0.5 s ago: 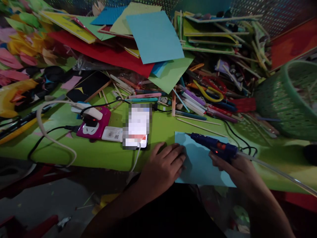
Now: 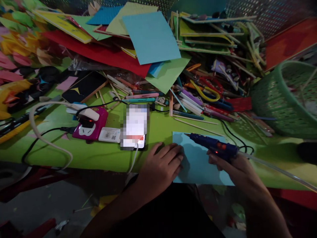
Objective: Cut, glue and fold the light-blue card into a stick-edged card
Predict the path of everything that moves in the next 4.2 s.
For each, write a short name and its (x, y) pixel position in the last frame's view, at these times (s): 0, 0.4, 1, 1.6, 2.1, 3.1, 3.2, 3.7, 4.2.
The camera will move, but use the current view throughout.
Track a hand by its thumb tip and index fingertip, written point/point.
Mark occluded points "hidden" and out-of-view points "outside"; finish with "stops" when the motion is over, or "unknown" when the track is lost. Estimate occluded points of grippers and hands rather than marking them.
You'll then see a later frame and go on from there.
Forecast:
dark blue hot glue gun: (218, 147) (216, 147) (219, 147) (221, 147) (221, 147) (226, 149) (226, 150) (222, 148) (223, 147)
long translucent glue stick: (281, 171) (279, 172) (283, 172) (285, 168) (285, 169) (291, 175) (291, 174) (288, 172) (289, 172)
right hand: (210, 155)/(209, 162) (209, 155)/(214, 166) (210, 155)/(216, 168) (214, 154)/(216, 164) (214, 155)/(212, 160) (218, 158)/(219, 165) (218, 158)/(217, 162) (215, 155)/(218, 166) (215, 155)/(218, 166)

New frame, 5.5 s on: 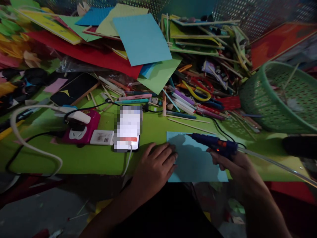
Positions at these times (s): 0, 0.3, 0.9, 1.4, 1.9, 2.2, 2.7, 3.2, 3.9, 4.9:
dark blue hot glue gun: (218, 145) (217, 145) (229, 141) (244, 146) (235, 136) (235, 137) (232, 136) (237, 140) (266, 150) (208, 140)
long translucent glue stick: (279, 165) (278, 165) outside outside outside outside outside outside outside (268, 154)
light-blue card: (195, 158) (195, 158) (195, 157) (185, 156) (185, 156) (185, 156) (185, 156) (185, 156) (189, 154) (189, 155)
left hand: (176, 163)/(178, 157) (176, 163)/(179, 156) (179, 163)/(184, 154) (246, 176)/(243, 160) (236, 166)/(232, 155) (237, 166)/(232, 156) (234, 165)/(230, 160) (236, 169)/(234, 163) (214, 184)/(217, 164) (188, 179)/(194, 161)
right hand: (211, 152)/(212, 160) (210, 153)/(215, 164) (220, 148)/(214, 154) (240, 161)/(219, 149) outside/(298, 158) (297, 168)/(293, 162) (294, 161)/(285, 158) (288, 156)/(281, 158) (249, 161)/(239, 158) (205, 150)/(202, 153)

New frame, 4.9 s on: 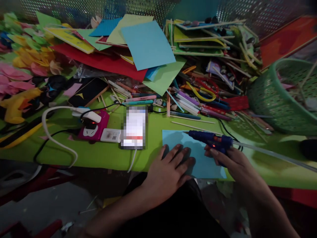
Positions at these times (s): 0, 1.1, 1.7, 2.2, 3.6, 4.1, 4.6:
dark blue hot glue gun: (213, 140) (213, 141) (216, 143) (217, 142) (220, 143) (221, 144) (222, 145)
long translucent glue stick: (276, 155) (276, 161) (283, 167) (289, 173) (281, 167) (268, 160) (257, 154)
right hand: (209, 150)/(207, 153) (208, 150)/(205, 153) (210, 152)/(209, 157) (212, 151)/(209, 157) (212, 151)/(214, 162) unknown

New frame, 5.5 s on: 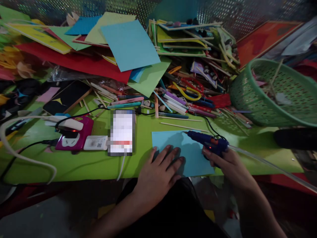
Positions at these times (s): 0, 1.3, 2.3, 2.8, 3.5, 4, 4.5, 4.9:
dark blue hot glue gun: (210, 142) (213, 142) (216, 142) (218, 141) (219, 142) (222, 142) (222, 141) (226, 142)
long translucent glue stick: (272, 167) (280, 171) (284, 168) (285, 168) (288, 171) (292, 172) (293, 173) (295, 172)
right hand: (202, 150)/(208, 158) (205, 150)/(213, 162) (209, 149)/(216, 161) (210, 149)/(217, 161) (211, 150)/(219, 162) (215, 149)/(222, 160) (214, 148)/(220, 159) (217, 149)/(224, 159)

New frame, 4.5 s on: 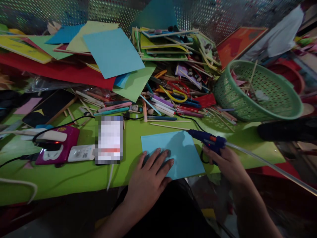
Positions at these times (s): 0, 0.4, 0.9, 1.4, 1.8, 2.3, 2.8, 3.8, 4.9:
dark blue hot glue gun: (210, 140) (213, 141) (212, 141) (213, 141) (215, 140) (210, 141) (204, 143) (166, 145) (230, 128)
long translucent glue stick: (271, 166) (273, 165) (276, 166) (283, 170) (283, 169) (275, 167) (270, 171) (216, 166) (279, 156)
left hand: (171, 176)/(174, 161) (171, 176)/(174, 161) (171, 175)/(175, 159) (170, 142)/(167, 128) (168, 139)/(165, 127) (161, 164)/(162, 148) (160, 172)/(162, 157) (162, 175)/(162, 156) (159, 171)/(162, 156)
right hand: (202, 148)/(209, 158) (205, 148)/(212, 158) (206, 148)/(212, 157) (206, 148)/(215, 159) (207, 148)/(216, 160) (205, 149)/(214, 160) (198, 151)/(207, 163) (160, 154)/(173, 161) (233, 125)/(236, 136)

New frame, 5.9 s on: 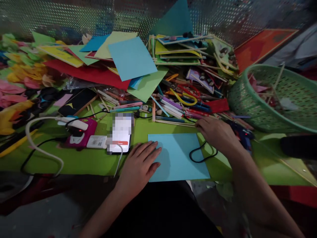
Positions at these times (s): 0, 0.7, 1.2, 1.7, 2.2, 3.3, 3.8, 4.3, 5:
thin wooden stick: (177, 124) (179, 124) (172, 135) (171, 136) (172, 135) (173, 134) (173, 134) (177, 134) (173, 134)
left hand: (158, 161)/(162, 149) (150, 149)/(155, 141) (144, 146)/(148, 138) (148, 146)/(149, 139) (152, 146)/(151, 136) (151, 147)/(153, 135) (151, 146)/(152, 136) (156, 149)/(158, 135) (168, 152)/(168, 138)
right hand: (198, 125)/(196, 126) (200, 130)/(200, 129) (192, 138)/(191, 136) (192, 139)/(190, 136) (192, 136)/(191, 136) (196, 134)/(193, 135) (200, 137)/(194, 139) (197, 135)/(192, 131) (187, 143)/(181, 136)

